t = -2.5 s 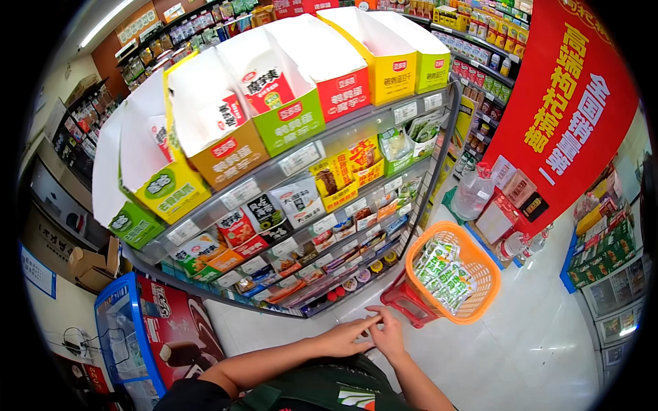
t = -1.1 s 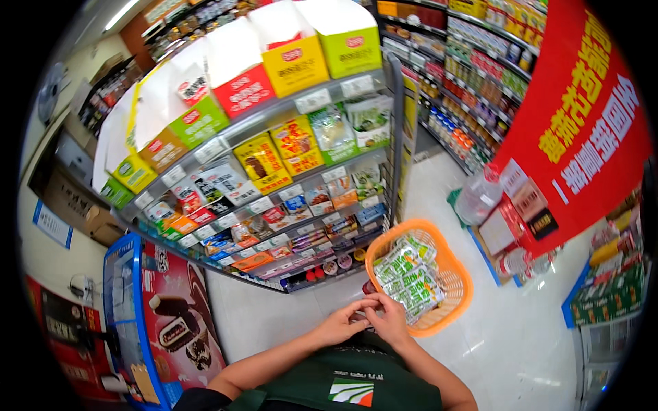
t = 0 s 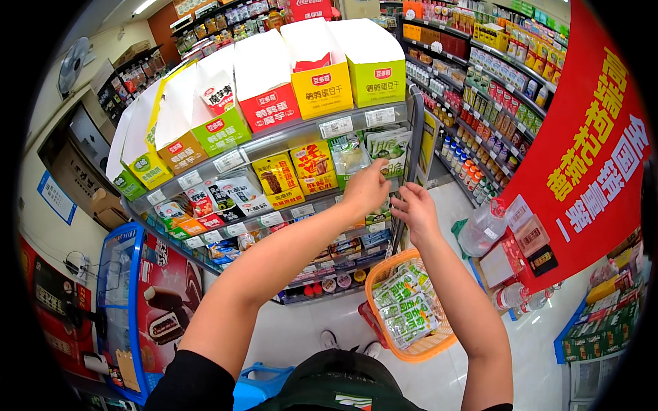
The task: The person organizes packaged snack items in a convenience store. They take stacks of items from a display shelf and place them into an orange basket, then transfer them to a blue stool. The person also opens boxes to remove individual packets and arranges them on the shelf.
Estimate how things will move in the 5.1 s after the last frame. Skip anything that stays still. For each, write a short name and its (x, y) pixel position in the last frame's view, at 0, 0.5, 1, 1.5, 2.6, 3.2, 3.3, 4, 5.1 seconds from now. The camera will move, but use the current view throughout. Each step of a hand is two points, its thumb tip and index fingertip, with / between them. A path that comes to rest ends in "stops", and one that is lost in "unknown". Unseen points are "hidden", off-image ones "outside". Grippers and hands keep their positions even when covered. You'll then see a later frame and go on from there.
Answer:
box of white and green snack packets: (389, 152) (389, 150) (385, 148) (392, 162) (400, 283) (405, 276) (406, 278) (401, 283) (402, 275)
left hand: (387, 183)/(385, 163) (384, 166)/(378, 160) (378, 153)/(372, 158) (387, 179)/(383, 184) (376, 304)/(385, 262) (390, 284)/(393, 272) (391, 285)/(394, 274) (391, 293)/(390, 272) (349, 205)/(338, 182)
right hand: (402, 187)/(406, 186) (399, 164)/(400, 172) (393, 155)/(400, 171) (404, 158)/(403, 172) (384, 315)/(404, 300) (387, 303)/(405, 291) (387, 304)/(404, 292) (383, 302)/(399, 292) (368, 161)/(373, 162)

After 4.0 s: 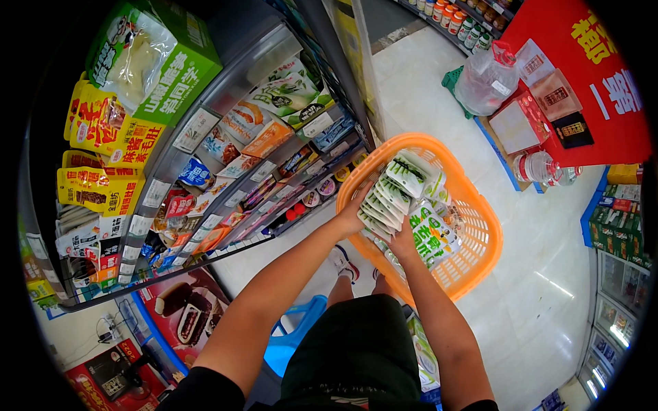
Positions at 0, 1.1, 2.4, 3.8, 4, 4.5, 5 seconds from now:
green snack display box: (152, 64) (178, 69) (413, 234) (418, 213) stops
box of yellow and red snack packets: (108, 125) (108, 125) (108, 125) (108, 125) (108, 125) (127, 125) (140, 103)
left hand: (382, 216)/(371, 180) (194, 159)/(179, 114) (356, 311)/(353, 221) (383, 257)/(381, 233) (292, 224)/(276, 185) (125, 182)/(133, 147) (109, 176)/(133, 144)
right hand: (376, 229)/(394, 204) (196, 42)/(226, 33) (413, 313)/(428, 249) (397, 260)/(411, 248) (323, 232)/(331, 209) (155, 94)/(183, 75) (167, 70)/(176, 75)

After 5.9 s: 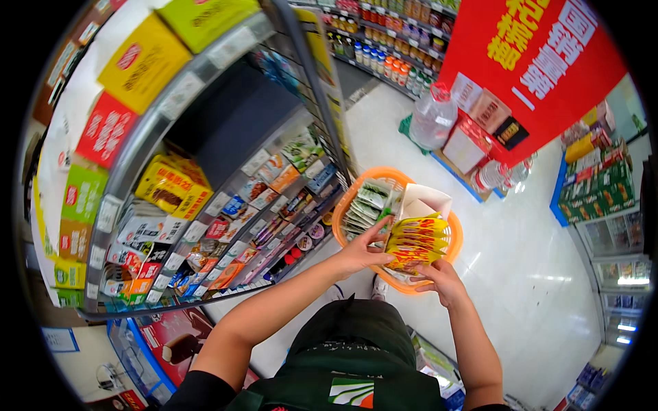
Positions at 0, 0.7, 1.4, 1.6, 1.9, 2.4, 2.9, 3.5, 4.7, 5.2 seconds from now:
box of yellow and brown snack packets: (174, 186) (174, 186) (174, 186) (174, 186) (174, 186) (184, 183) (190, 171) (258, 208) (441, 261) (440, 265)
left hand: (394, 258)/(389, 218) (404, 263)/(394, 239) (405, 257)/(396, 237) (384, 253)/(382, 237) (285, 232)/(279, 218) (206, 226)/(194, 210) (195, 220)/(194, 207) (267, 242)/(249, 208) (421, 281)/(418, 251) (411, 274)/(409, 255)
right hand: (418, 266)/(418, 258) (417, 257)/(424, 249) (414, 256)/(422, 249) (401, 259)/(408, 253) (315, 234)/(316, 225) (206, 174)/(217, 163) (207, 157)/(208, 159) (299, 222)/(291, 216) (433, 288)/(430, 282) (435, 289)/(432, 286)

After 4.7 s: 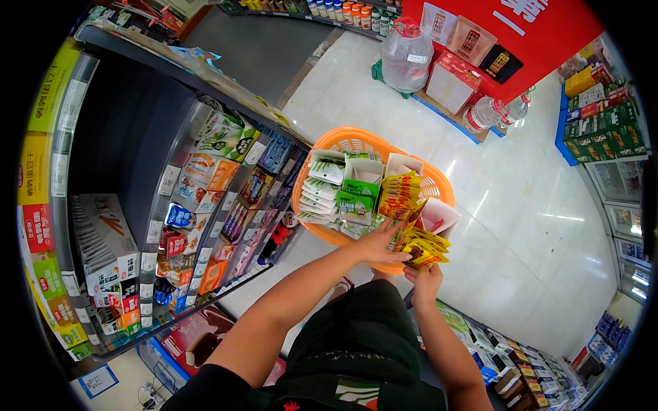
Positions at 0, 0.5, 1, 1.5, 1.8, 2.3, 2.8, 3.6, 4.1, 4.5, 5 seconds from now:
box of yellow and brown snack packets: (427, 236) (428, 240) (427, 241) (431, 209) (429, 203) (427, 210) stops
long box of white snack packets: (105, 249) (105, 249) (105, 249) (105, 249) (105, 249) (105, 249) (105, 249) (119, 253) (119, 246) (114, 234) (122, 243)
left hand: (406, 261)/(401, 222) (395, 250)/(393, 225) (387, 248)/(380, 226) (383, 248)/(380, 223) (385, 248)/(389, 223) (357, 264)/(354, 231) (157, 287)/(133, 275) (150, 288)/(129, 266) (146, 285)/(129, 262) (120, 277)/(128, 253) (114, 279)/(125, 252)
right hand: (425, 264)/(420, 257) (427, 265)/(423, 260) (430, 268)/(426, 261) (438, 232)/(432, 228) (436, 226)/(433, 217) (370, 259)/(375, 246) (150, 266)/(151, 253) (134, 263)/(122, 225) (131, 259)/(117, 220) (120, 254)/(119, 210) (129, 278)/(139, 238)

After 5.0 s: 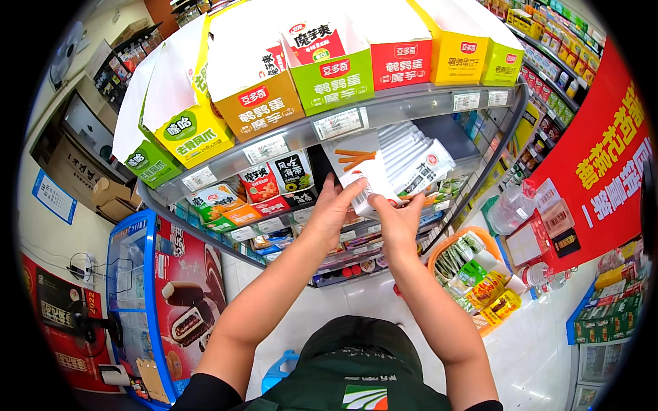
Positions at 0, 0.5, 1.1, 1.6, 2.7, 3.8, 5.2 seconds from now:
long box of white snack packets: (389, 170) (418, 190) (441, 248) (459, 307) (470, 315) (474, 301) (474, 301)
black box of seaweed snack packets: (295, 179) (295, 179) (295, 179) (295, 179) (295, 179) (295, 179) (309, 171)
left hand: (365, 180)/(344, 171) (410, 223)/(385, 194) (420, 289)/(417, 267) (444, 336)/(450, 329) (460, 339)/(460, 331) (462, 330)/(442, 317) (297, 204)/(301, 202)
right hand: (374, 195)/(402, 183) (401, 250)/(442, 226) (425, 317)/(456, 296) (457, 354)/(478, 331) (478, 340)/(489, 323) (458, 353)/(477, 343) (324, 175)/(328, 167)

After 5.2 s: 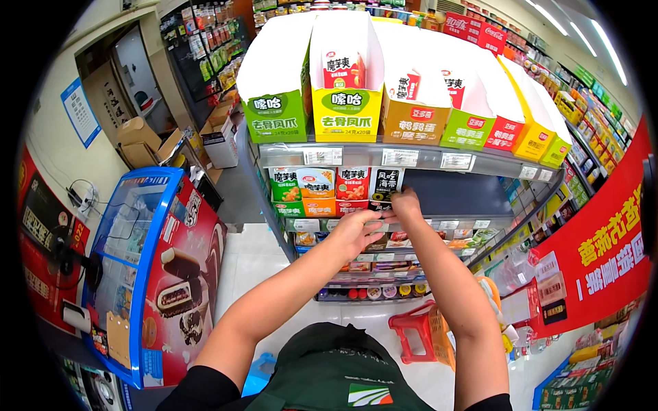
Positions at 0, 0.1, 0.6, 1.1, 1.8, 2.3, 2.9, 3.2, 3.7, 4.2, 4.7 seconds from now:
black box of seaweed snack packets: (386, 188) (386, 188) (399, 187) (423, 226) (323, 308) (224, 288) (241, 286) (236, 281) (224, 284) (256, 265) (268, 286)
blue plastic stool: (259, 374) (259, 374) (259, 374) (259, 374) (259, 374) (259, 374) (259, 374) (227, 334) (197, 285) (247, 299) (221, 276)
left hand: (377, 212)/(377, 212) (377, 213)/(378, 213) (385, 204)/(385, 208) (417, 255)/(387, 224) (334, 351)/(299, 308) (224, 331)/(217, 310) (275, 390)/(279, 386) (271, 391)/(277, 386) (262, 342)/(260, 336) (287, 293)/(292, 279) (260, 323)/(237, 318)
right hand: (394, 196)/(396, 190) (396, 198)/(394, 190) (411, 193)/(411, 187) (438, 261)/(428, 247) (358, 347)/(351, 312) (255, 325)/(248, 300) (260, 310)/(265, 293) (257, 307)/(257, 289) (247, 307)/(245, 288) (276, 289)/(276, 279) (285, 310)/(287, 298)

